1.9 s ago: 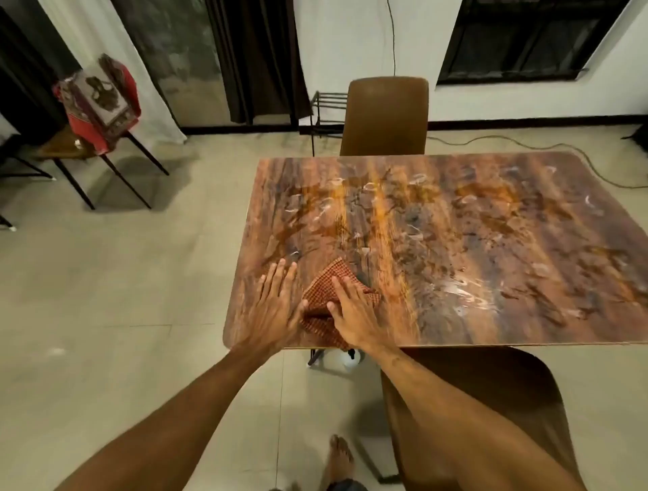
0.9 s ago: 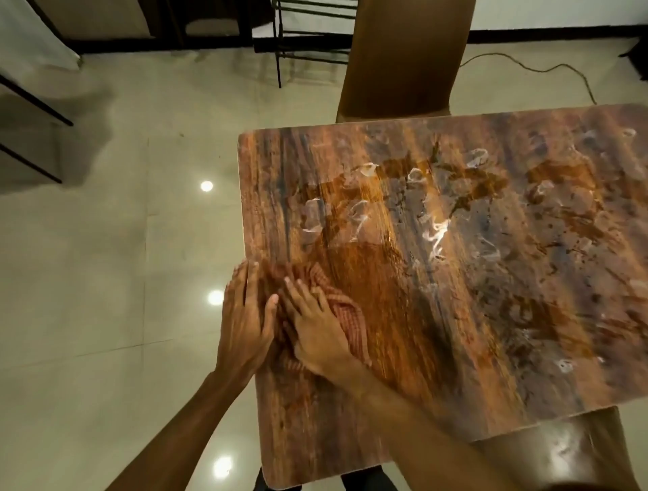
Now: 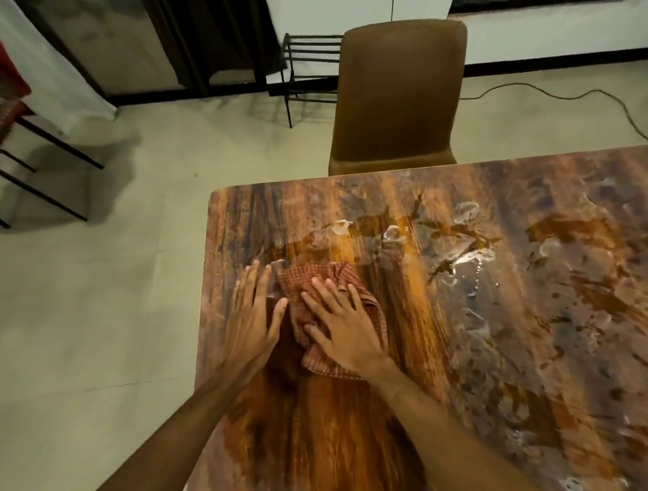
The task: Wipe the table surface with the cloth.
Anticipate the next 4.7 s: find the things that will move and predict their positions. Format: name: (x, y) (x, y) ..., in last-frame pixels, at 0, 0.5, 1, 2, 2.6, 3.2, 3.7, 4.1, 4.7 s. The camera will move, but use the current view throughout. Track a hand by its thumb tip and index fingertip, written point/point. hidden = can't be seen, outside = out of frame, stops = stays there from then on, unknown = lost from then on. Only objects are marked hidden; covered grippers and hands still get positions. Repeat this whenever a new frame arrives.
red checkered cloth: (334, 319) (285, 262) (244, 220) (373, 204) (432, 286) (265, 289) (235, 400) outside outside
left hand: (281, 298)/(266, 265) (210, 258)/(196, 235) (208, 223)/(196, 199) (330, 222)/(316, 195) (359, 285)/(341, 252) (199, 366)/(178, 332) (153, 430)/(136, 391) outside/(157, 463) outside/(377, 487)
right hand: (311, 323)/(309, 292) (263, 259)/(264, 235) (220, 219)/(222, 197) (358, 197)/(357, 176) (407, 288)/(409, 259) (239, 298)/(232, 271) (200, 415)/(194, 376) outside outside/(478, 465)

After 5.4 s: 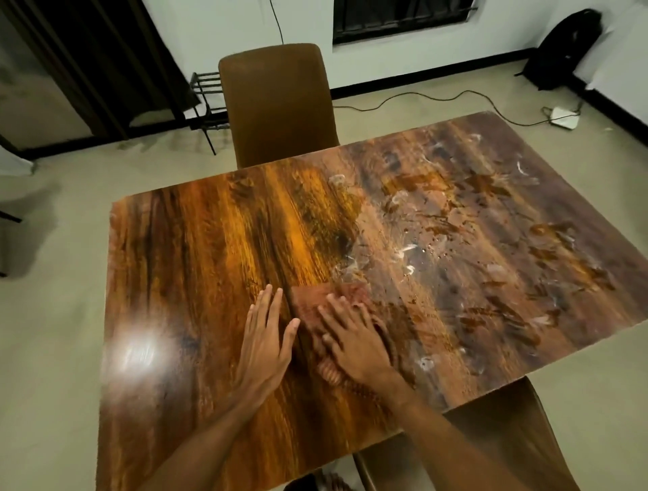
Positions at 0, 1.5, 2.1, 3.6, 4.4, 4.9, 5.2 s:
red checkered cloth: (339, 334) (370, 253) (387, 414) (533, 319) (426, 262) (502, 291) (545, 284)
left hand: (293, 318)/(278, 289) (300, 250)/(286, 226) (380, 389)/(359, 349) (495, 372)/(445, 343) (467, 300)/(421, 298) (511, 316)/(467, 313) (562, 322)/(510, 316)
right hand: (325, 332)/(323, 303) (356, 246)/(358, 227) (355, 430)/(345, 391) (514, 313)/(501, 286) (418, 269)/(396, 256) (502, 314)/(473, 299) (540, 300)/(515, 280)

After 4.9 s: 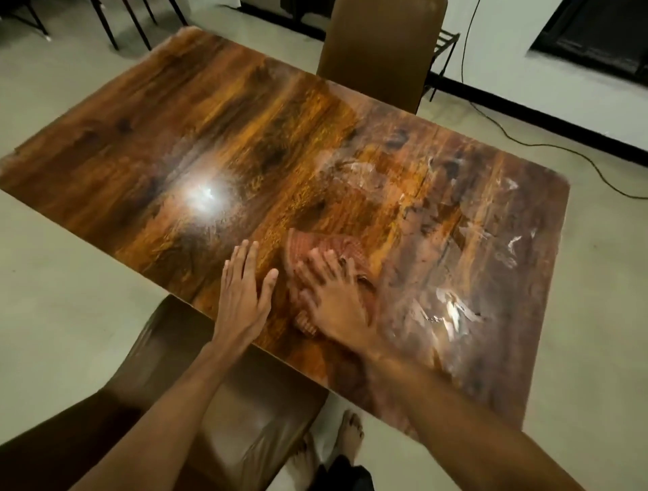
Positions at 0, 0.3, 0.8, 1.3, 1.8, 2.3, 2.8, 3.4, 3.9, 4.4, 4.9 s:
red checkered cloth: (330, 281) (370, 312) (412, 391) (484, 392) (475, 274) (365, 207) (352, 144) (356, 112) (398, 164) (432, 180) (438, 151)
left hand: (274, 270)/(254, 242) (297, 308)/(277, 273) (373, 354)/(350, 316) (460, 368)/(424, 329) (406, 270)/(381, 243) (337, 187)/(317, 170) (304, 148)/(286, 130) (317, 125)/(302, 105) (352, 142)/(338, 126) (401, 165)/(382, 147) (454, 163)/(431, 145)
right hand: (304, 291)/(301, 263) (346, 314)/(350, 285) (397, 405)/(383, 368) (477, 398)/(461, 363) (449, 270)/(452, 243) (343, 212)/(335, 192) (330, 141)/(330, 125) (342, 98)/(348, 86) (379, 153)/(382, 137) (423, 175)/(415, 156) (428, 141)/(422, 127)

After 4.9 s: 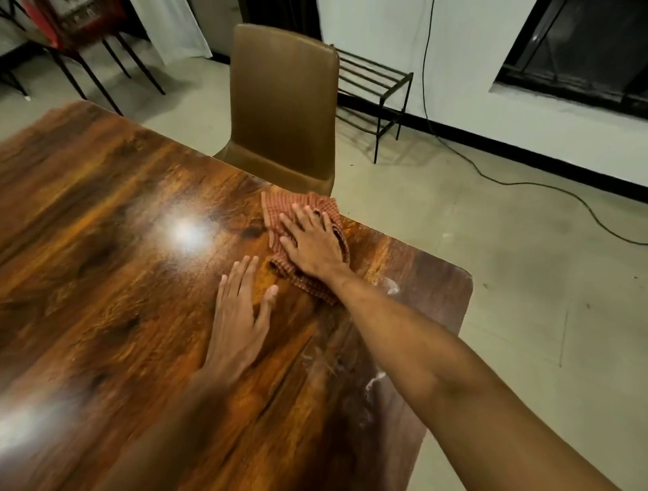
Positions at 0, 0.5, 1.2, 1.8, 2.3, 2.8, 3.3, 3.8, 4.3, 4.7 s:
red checkered cloth: (305, 243) (384, 295) (392, 376) (271, 455) outside outside outside (313, 414) (291, 288) (235, 220)
left hand: (273, 285)/(255, 254) (332, 305)/(314, 271) (319, 362)/(299, 320) (150, 470)/(153, 412) outside outside outside (214, 412)/(211, 362) (194, 323)/(179, 295) (208, 243)/(186, 227)
right hand: (285, 235)/(286, 214) (365, 293)/(362, 264) (378, 383)/(367, 342) (230, 464)/(231, 414) outside outside outside/(344, 460) (283, 413)/(285, 370) (254, 290)/(258, 261) (204, 229)/(193, 212)

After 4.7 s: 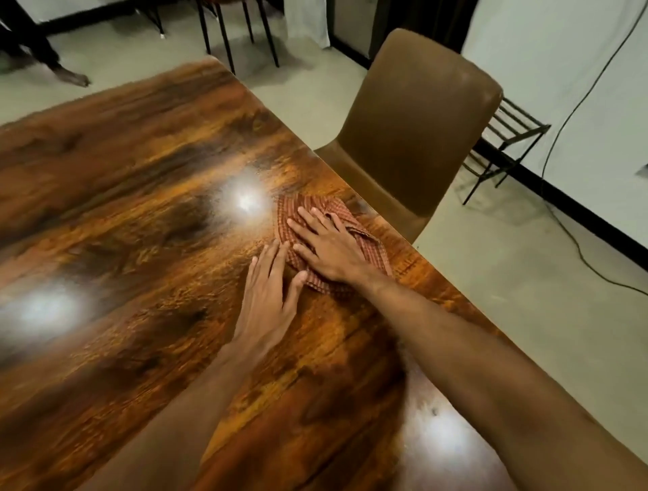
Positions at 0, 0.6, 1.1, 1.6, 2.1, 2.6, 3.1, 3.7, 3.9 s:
red checkered cloth: (329, 243) (444, 308) (289, 394) (31, 400) outside outside outside outside (451, 400)
left hand: (302, 270)/(283, 240) (335, 293)/(314, 259) (150, 422)/(137, 373) outside outside outside outside outside/(364, 488) (407, 467)/(381, 398)
right hand: (295, 243)/(290, 218) (417, 300)/(423, 269) (244, 388)/(252, 343) outside outside outside outside/(452, 445) outside/(432, 445) (410, 390)/(414, 347)

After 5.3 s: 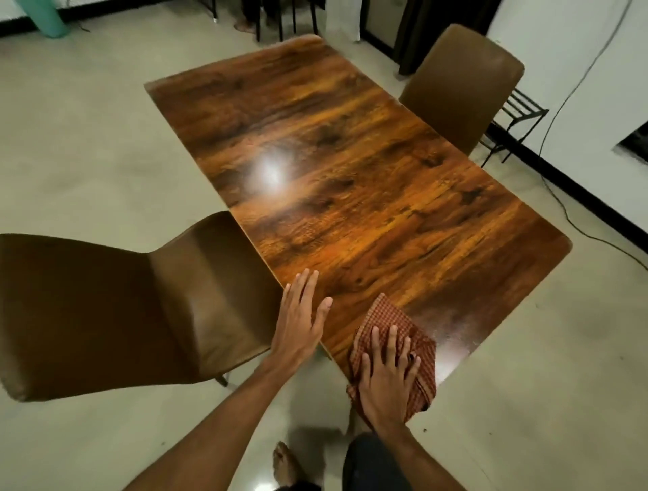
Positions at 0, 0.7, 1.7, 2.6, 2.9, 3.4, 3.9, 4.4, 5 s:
red checkered cloth: (392, 359) (289, 246) (225, 173) (185, 84) (208, 91) (249, 95) (278, 78) (279, 56) (330, 68)
left hand: (328, 298)/(315, 271) (219, 196)/(217, 177) (118, 120)/(137, 111) (147, 49)/(159, 44) (169, 42)/(183, 38) (223, 48)/(235, 43) (249, 43)/(255, 36) (254, 27)/(260, 27) (277, 23)/(283, 18)
right hand: (367, 356)/(377, 333) (269, 232)/(278, 216) (213, 164)/(229, 153) (172, 68)/(189, 65) (205, 74)/(223, 76) (241, 83)/(260, 81) (265, 66)/(281, 62) (265, 43)/(275, 41) (331, 50)/(345, 51)

